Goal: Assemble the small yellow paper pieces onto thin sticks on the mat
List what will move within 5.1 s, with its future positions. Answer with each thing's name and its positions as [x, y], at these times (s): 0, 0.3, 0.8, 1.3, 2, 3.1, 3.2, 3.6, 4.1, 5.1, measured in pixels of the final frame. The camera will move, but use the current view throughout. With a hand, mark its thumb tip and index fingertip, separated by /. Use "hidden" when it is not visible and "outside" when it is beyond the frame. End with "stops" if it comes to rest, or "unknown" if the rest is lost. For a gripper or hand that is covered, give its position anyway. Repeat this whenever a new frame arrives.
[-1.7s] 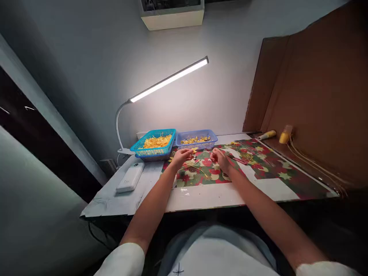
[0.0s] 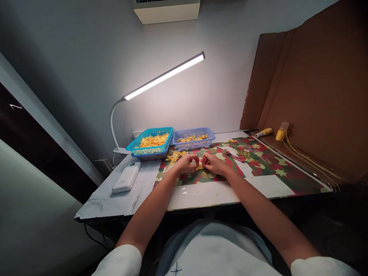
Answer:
yellow paper flower on a thin stem: [200, 163] [201, 164] [201, 162] [203, 160] [202, 155] [205, 155] [206, 155] [203, 157] [203, 157] [206, 159]
left hand: [197, 165]/[198, 166] [199, 166]/[199, 166] [198, 161]/[197, 163] [197, 169]/[199, 167] [192, 153]/[190, 150] [202, 156]/[203, 154] [204, 156]/[204, 154] [204, 155]/[200, 153] [205, 160]/[200, 158] [209, 160]/[208, 161]
right hand: [204, 165]/[204, 163] [205, 165]/[205, 164] [204, 161]/[207, 160] [208, 157]/[213, 153] [207, 157]/[214, 152] [210, 148]/[212, 153] [211, 147]/[212, 153] [205, 152]/[203, 156] [205, 153]/[203, 156] [207, 149]/[204, 150]

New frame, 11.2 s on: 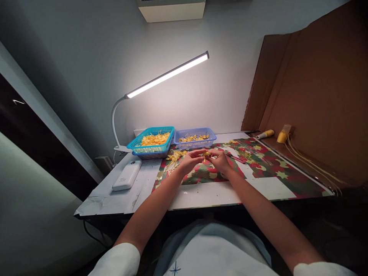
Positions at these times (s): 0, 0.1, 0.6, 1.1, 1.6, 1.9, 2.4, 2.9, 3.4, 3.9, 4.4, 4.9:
yellow paper flower on a thin stem: [207, 154] [207, 154] [205, 154] [205, 155] [199, 160] [198, 159] [200, 161] [206, 163] stops
left hand: [205, 159]/[206, 151] [205, 159]/[207, 151] [205, 158]/[205, 151] [204, 161]/[206, 153] [197, 162]/[202, 155] [198, 162]/[203, 156] [198, 159]/[203, 155] [203, 167]/[209, 163] [192, 158]/[193, 156] [195, 158]/[194, 155] [198, 153]/[198, 155] [200, 152]/[201, 153]
right hand: [204, 156]/[205, 158] [204, 155]/[204, 158] [206, 156]/[205, 156] [208, 150]/[207, 152] [264, 136]/[263, 139] [266, 136]/[265, 140] [259, 121]/[258, 127] [241, 111]/[243, 114] [214, 140]/[214, 141] [206, 155]/[206, 157] [204, 155]/[204, 157] [203, 157]/[204, 160]

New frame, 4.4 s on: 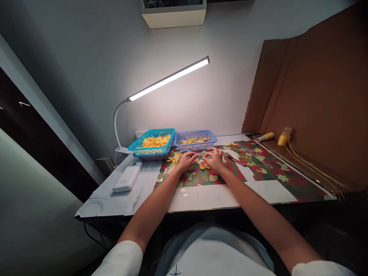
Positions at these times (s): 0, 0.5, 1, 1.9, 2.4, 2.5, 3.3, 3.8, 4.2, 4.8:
yellow paper flower on a thin stem: [204, 166] [204, 166] [204, 166] [204, 166] [204, 166] [204, 166] [203, 163] [194, 152] stops
left hand: [198, 155]/[198, 157] [201, 154]/[201, 156] [201, 154]/[201, 155] [201, 156]/[200, 157] [202, 154]/[202, 154] [200, 154]/[202, 154] [202, 167]/[200, 166] [195, 154]/[192, 152] stops
right hand: [204, 157]/[204, 159] [204, 159]/[204, 162] [204, 159]/[205, 162] [202, 158]/[201, 161] [201, 156]/[201, 159] [202, 155]/[202, 156] [226, 129]/[226, 130] [243, 125]/[244, 127] [243, 130]/[245, 131] [246, 132]/[246, 134]

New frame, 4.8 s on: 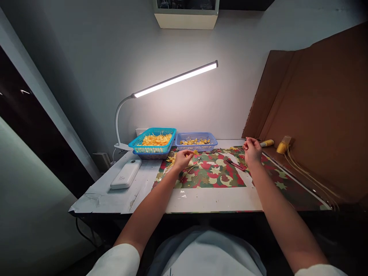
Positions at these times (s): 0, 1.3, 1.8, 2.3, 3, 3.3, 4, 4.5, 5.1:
yellow paper flower on a thin stem: [195, 153] [209, 164] [223, 168] [222, 162] [219, 162] [218, 165] [206, 164] [204, 165] [203, 167]
thin pale thread: hidden hidden [231, 123] [235, 125] [241, 127] [240, 125] [238, 134] [235, 133] hidden
left hand: [193, 155]/[194, 154] [211, 168]/[213, 161] [225, 165]/[226, 165] [226, 156]/[225, 152] [221, 157]/[221, 162] [221, 164]/[220, 166] [209, 165]/[207, 156] [206, 168]/[209, 162] [208, 171]/[208, 164]
right hand: [247, 137]/[247, 139] [232, 135]/[233, 137] [229, 117]/[229, 119] [228, 107]/[229, 110] [248, 100]/[252, 105] [248, 93]/[250, 99] [243, 116]/[245, 116] [241, 111]/[243, 112] [239, 130]/[241, 130]

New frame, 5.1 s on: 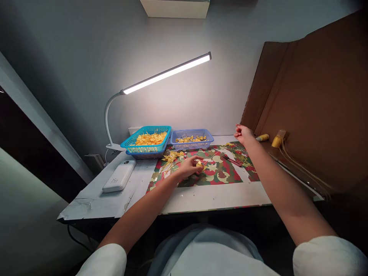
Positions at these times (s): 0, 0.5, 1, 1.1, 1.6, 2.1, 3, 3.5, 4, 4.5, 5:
yellow paper flower on a thin stem: [199, 165] [196, 154] [193, 155] [193, 156] [194, 161] [195, 159] [193, 160] [198, 163] [203, 165] [202, 166] [192, 158]
left hand: [205, 168]/[204, 162] [197, 157]/[198, 153] [191, 155]/[194, 156] [191, 155]/[195, 155] [195, 162]/[196, 163] [197, 157]/[198, 158] [194, 158]/[195, 158] [200, 160]/[203, 161] [206, 165]/[207, 165] [204, 163]/[208, 168] [192, 154]/[195, 152]
right hand: [235, 126]/[237, 125] [231, 140]/[232, 138] [239, 132]/[241, 131] [242, 132]/[243, 131] [246, 136]/[247, 135] [232, 158]/[234, 161] [206, 153]/[208, 155] [201, 149]/[204, 152] [201, 147]/[204, 150] [207, 148]/[210, 150] [236, 156]/[243, 158]

